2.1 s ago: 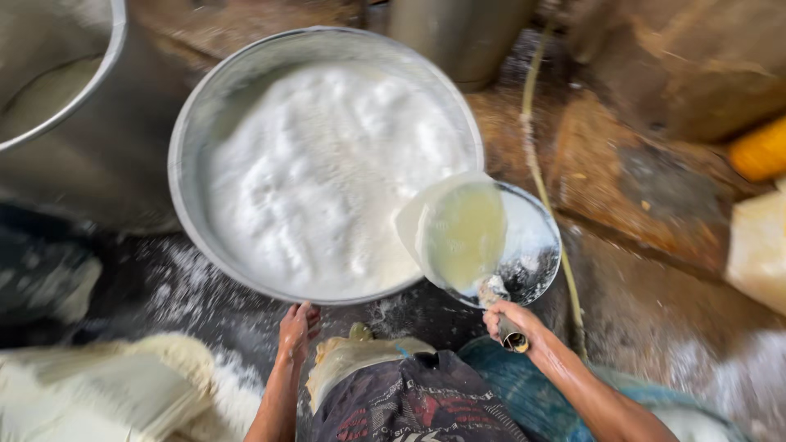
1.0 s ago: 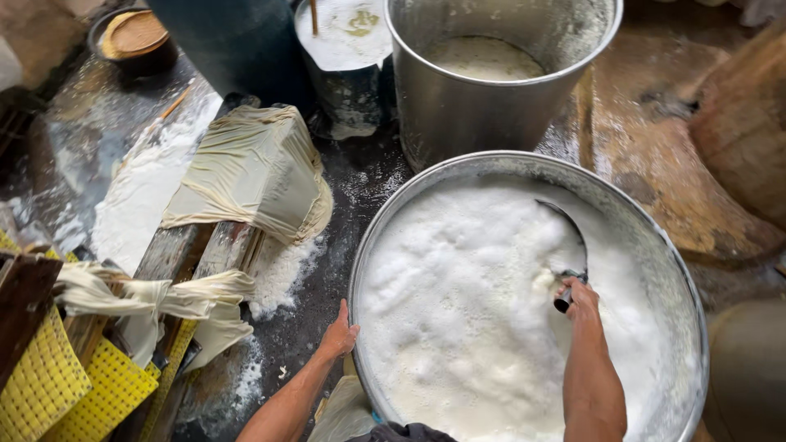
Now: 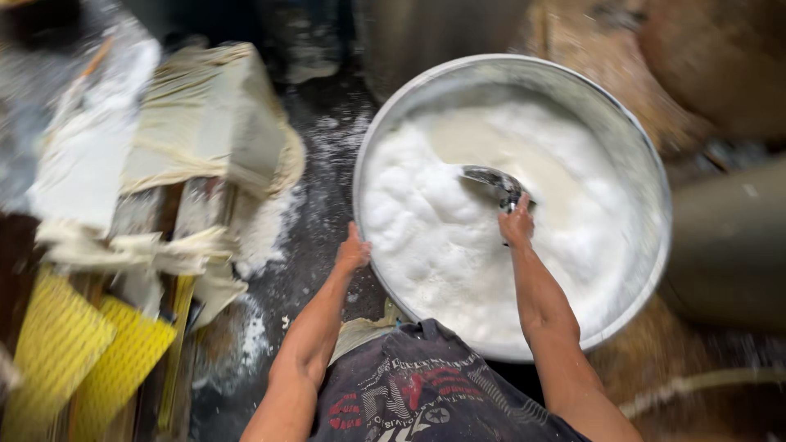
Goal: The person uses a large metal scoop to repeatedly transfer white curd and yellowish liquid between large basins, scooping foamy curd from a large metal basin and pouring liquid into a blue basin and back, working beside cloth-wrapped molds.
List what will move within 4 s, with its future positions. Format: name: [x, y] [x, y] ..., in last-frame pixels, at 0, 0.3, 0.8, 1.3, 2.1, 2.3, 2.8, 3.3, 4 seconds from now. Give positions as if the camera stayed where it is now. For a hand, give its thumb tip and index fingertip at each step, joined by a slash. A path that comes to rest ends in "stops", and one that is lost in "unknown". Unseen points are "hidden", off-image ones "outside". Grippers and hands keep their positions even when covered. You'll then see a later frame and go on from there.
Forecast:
large metal scoop: [494, 185] [549, 232] [554, 243] [501, 140] [503, 200] [531, 230] [544, 258] [499, 145] [489, 180]
left hand: [371, 242]/[347, 218] [377, 238]/[357, 212] [364, 244]/[345, 218] [349, 250]/[329, 227] [360, 244]/[338, 218] [364, 243]/[342, 217] [366, 243]/[345, 216] [357, 246]/[339, 237] [406, 268]/[394, 268]
right hand: [500, 210]/[530, 186] [553, 256]/[586, 241] [530, 281]/[529, 285] [500, 166]/[502, 170] [505, 223]/[538, 199] [531, 253]/[565, 240] [531, 300]/[539, 295] [498, 182]/[500, 184] [496, 208]/[524, 182]

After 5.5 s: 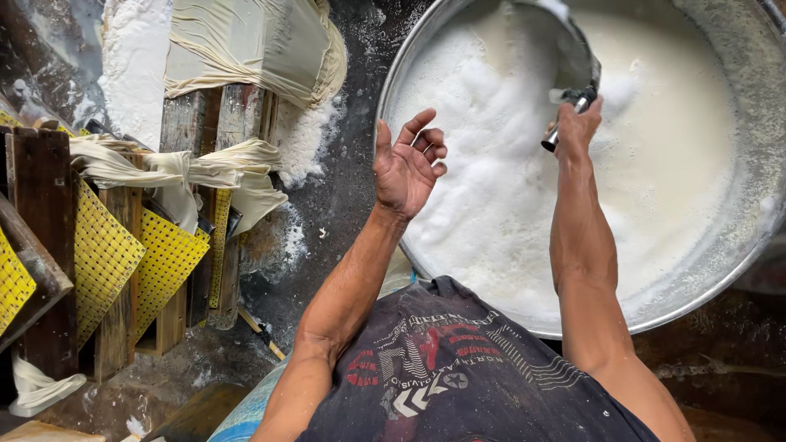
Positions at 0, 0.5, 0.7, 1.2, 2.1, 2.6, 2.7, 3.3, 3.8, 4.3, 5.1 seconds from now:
large metal scoop: [565, 55] [564, 127] [589, 164] [618, 235] [570, 69] [556, 138] [569, 157] [610, 239] [617, 123] [539, 61] [566, 219]
left hand: [378, 121]/[430, 112] [401, 125]/[412, 159] [399, 133]/[406, 170] [420, 200]/[408, 206] [426, 250]/[426, 242] [434, 243]/[434, 238] [435, 241]/[435, 237] [412, 175]/[417, 167] [369, 157]/[380, 163] [359, 161]/[371, 164] [437, 238]/[447, 233]
right hand: [561, 104]/[596, 89] [562, 173]/[607, 143] [579, 208]/[632, 181] [581, 276]/[585, 275] [561, 117]/[590, 105] [549, 184]/[596, 158] [558, 199]/[608, 177] [572, 288]/[587, 285] [577, 175]/[585, 175] [540, 104]/[580, 84] [542, 250]/[594, 248]

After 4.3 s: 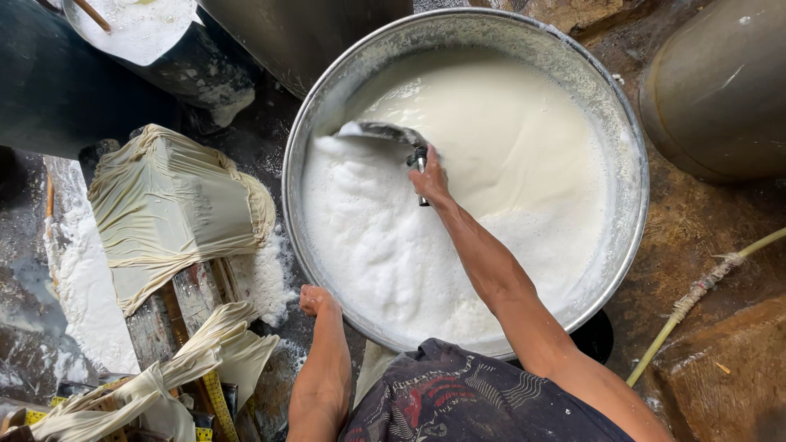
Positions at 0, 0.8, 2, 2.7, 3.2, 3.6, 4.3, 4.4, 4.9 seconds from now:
large metal scoop: [388, 138] [488, 238] outside outside outside [525, 392] outside outside outside
left hand: [300, 285]/[314, 280] [398, 314]/[405, 304] outside outside [493, 360]/[491, 368] [460, 260]/[462, 271] outside outside outside
right hand: [409, 166]/[430, 135] [486, 274]/[525, 248] outside outside outside [469, 436]/outside outside outside outside

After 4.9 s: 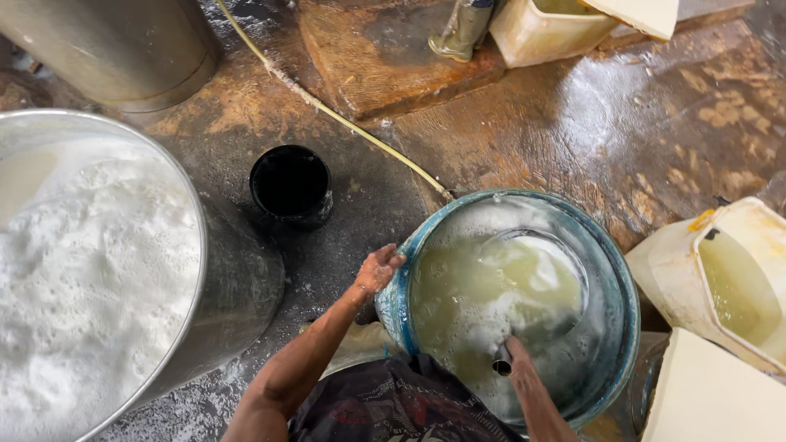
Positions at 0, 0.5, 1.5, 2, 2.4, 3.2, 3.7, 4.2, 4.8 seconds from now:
large metal scoop: [533, 286] [490, 239] [205, 153] [573, 271] [539, 295] [402, 213] [229, 197] [91, 129] [12, 210]
left hand: [404, 255]/[396, 243] [296, 242]/[299, 237] [139, 253]/[153, 249] [394, 254]/[399, 250] [390, 251]/[397, 251] [209, 247]/[227, 261] [150, 276]/[164, 281] [94, 310]/[125, 314] [149, 417]/outside
right hand: [502, 320]/[495, 328] [502, 306]/[499, 318] [274, 227]/[277, 218] [550, 311]/[564, 319] [495, 325]/[491, 330] [429, 279]/[428, 288] [282, 248]/[286, 250] [163, 164]/[166, 151] [47, 209]/[55, 199]

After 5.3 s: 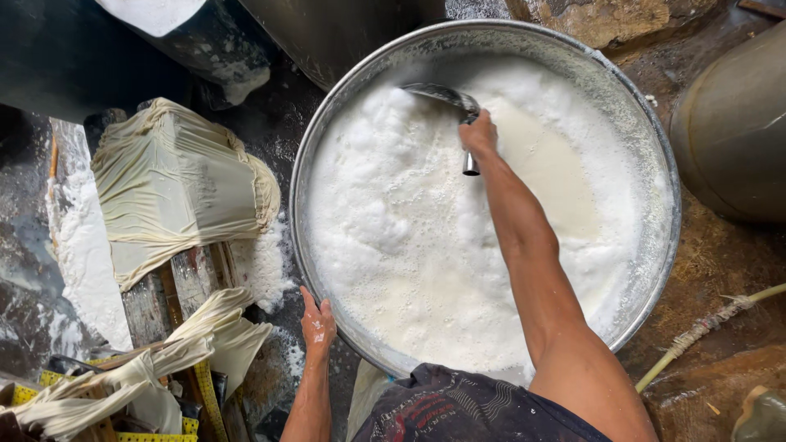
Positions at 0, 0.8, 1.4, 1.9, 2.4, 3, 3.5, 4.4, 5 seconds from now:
large metal scoop: [447, 102] [493, 208] [561, 245] [484, 126] [415, 139] [513, 205] [557, 243] [394, 137] [484, 191]
left hand: [326, 300]/[298, 286] [344, 283]/[309, 263] [344, 285]/[309, 267] [334, 292]/[300, 274] [332, 297]/[298, 281] [340, 282]/[305, 263] [343, 284]/[309, 265] [329, 295]/[296, 278] [337, 286]/[302, 267]
right hand: [463, 123]/[476, 112] [506, 231]/[534, 209] [545, 289]/[544, 286] [486, 164]/[487, 164] [433, 156]/[454, 124] [524, 227]/[559, 198] [561, 295]/[572, 284] [423, 154]/[436, 132] [498, 209]/[521, 184]

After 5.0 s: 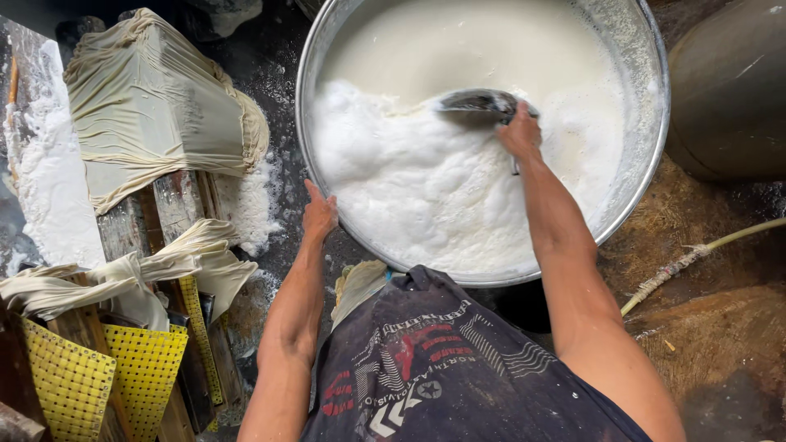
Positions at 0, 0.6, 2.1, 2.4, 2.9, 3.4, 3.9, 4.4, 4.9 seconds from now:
large metal scoop: [484, 108] [543, 169] [476, 103] [535, 137] [529, 160] [469, 32] [429, 72] [509, 129] [522, 170]
right hand: [496, 125]/[519, 102] [551, 213]/[560, 204] [489, 119]/[506, 93] [545, 160]/[576, 140] [528, 201]/[533, 195] [476, 75]/[479, 74] [444, 85]/[460, 61] [522, 148]/[547, 129] [531, 209]/[540, 199]

